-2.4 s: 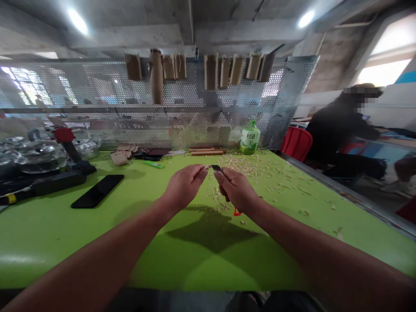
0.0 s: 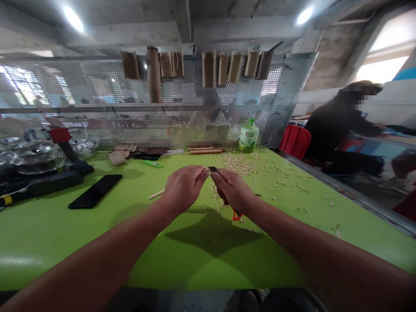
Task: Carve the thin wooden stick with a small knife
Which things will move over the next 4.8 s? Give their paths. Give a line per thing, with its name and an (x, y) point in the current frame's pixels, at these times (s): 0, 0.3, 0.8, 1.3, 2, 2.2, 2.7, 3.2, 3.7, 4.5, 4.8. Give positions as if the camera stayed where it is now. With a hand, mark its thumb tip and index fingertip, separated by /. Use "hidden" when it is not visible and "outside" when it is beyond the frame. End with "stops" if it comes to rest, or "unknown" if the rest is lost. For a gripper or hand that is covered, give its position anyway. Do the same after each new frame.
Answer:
small black and orange knife: (220, 182) (221, 185) (220, 171) (218, 170) (220, 171) (220, 171) (219, 171) (218, 172) (218, 176) stops

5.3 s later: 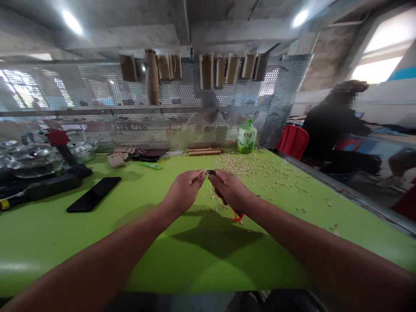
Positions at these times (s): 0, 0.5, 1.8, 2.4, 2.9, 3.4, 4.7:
thin wooden stick: (204, 172) (203, 173) (204, 166) (205, 170) (204, 172) (199, 167) (198, 165)
left hand: (207, 174)/(207, 182) (206, 173)/(205, 182) (206, 170)/(206, 169) (208, 174)/(209, 174) (215, 180)/(204, 177) (208, 171)/(199, 174) (206, 168)/(197, 175)
right hand: (209, 176)/(215, 186) (208, 176)/(214, 185) (208, 178)/(211, 180) (210, 178)/(213, 182) (207, 181)/(207, 179) (205, 183)/(205, 180) (208, 178)/(215, 180)

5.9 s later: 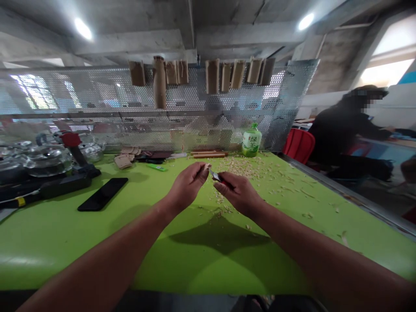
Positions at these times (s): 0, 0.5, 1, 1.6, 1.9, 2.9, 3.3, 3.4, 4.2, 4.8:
thin wooden stick: (207, 166) (205, 169) (204, 169) (205, 168) (205, 167) (206, 171) stops
small black and orange knife: (217, 178) (217, 179) (217, 179) (228, 172) (226, 172) (221, 175) (221, 174) (221, 174) (221, 180) (219, 175)
right hand: (214, 184)/(222, 189) (214, 184)/(219, 188) (213, 183)/(221, 189) (225, 170)/(223, 178) (221, 175)/(221, 181) (220, 177)/(224, 188) (221, 176)/(227, 187) (221, 176)/(227, 187) (216, 180)/(222, 190) (218, 178)/(226, 188)

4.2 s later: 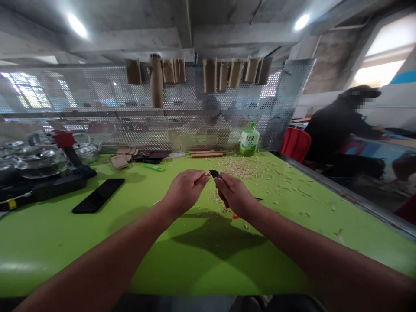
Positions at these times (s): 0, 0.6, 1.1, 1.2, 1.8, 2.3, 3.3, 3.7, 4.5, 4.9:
thin wooden stick: (206, 175) (206, 173) (206, 173) (206, 173) (206, 175) (202, 167) (205, 172) (206, 173) (204, 170) (204, 167)
small black and orange knife: (218, 179) (217, 175) (218, 174) (217, 174) (220, 186) (225, 178) (214, 178) (214, 178) (229, 166) (223, 174)
right hand: (214, 179)/(220, 190) (216, 177)/(224, 187) (217, 176)/(225, 186) (217, 176)/(224, 186) (213, 178)/(219, 191) (219, 172)/(222, 185) (213, 182)/(218, 185) (212, 183)/(219, 186) (223, 168)/(228, 175) (218, 175)/(223, 183)

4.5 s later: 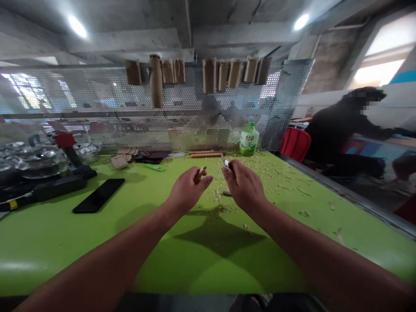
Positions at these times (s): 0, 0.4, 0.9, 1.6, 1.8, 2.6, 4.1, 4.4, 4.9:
thin wooden stick: (203, 170) (203, 167) (206, 169) (207, 179) (208, 181) (212, 179) (195, 184) (198, 188) (203, 195)
small black and orange knife: (228, 166) (222, 174) (220, 174) (221, 175) (225, 176) (227, 179) (223, 173) (226, 179) (232, 185)
left hand: (212, 176)/(203, 181) (206, 172)/(204, 175) (208, 174)/(206, 177) (212, 184)/(209, 187) (211, 186)/(205, 190) (210, 187)/(209, 188) (208, 172)/(207, 175) (216, 179)/(207, 186) (215, 178)/(216, 184)
right hand: (222, 168)/(227, 175) (217, 175)/(222, 183) (218, 173)/(224, 185) (208, 180)/(212, 183) (210, 180)/(215, 185) (213, 176)/(220, 182) (217, 173)/(222, 183) (214, 174)/(215, 173) (229, 162)/(225, 171)

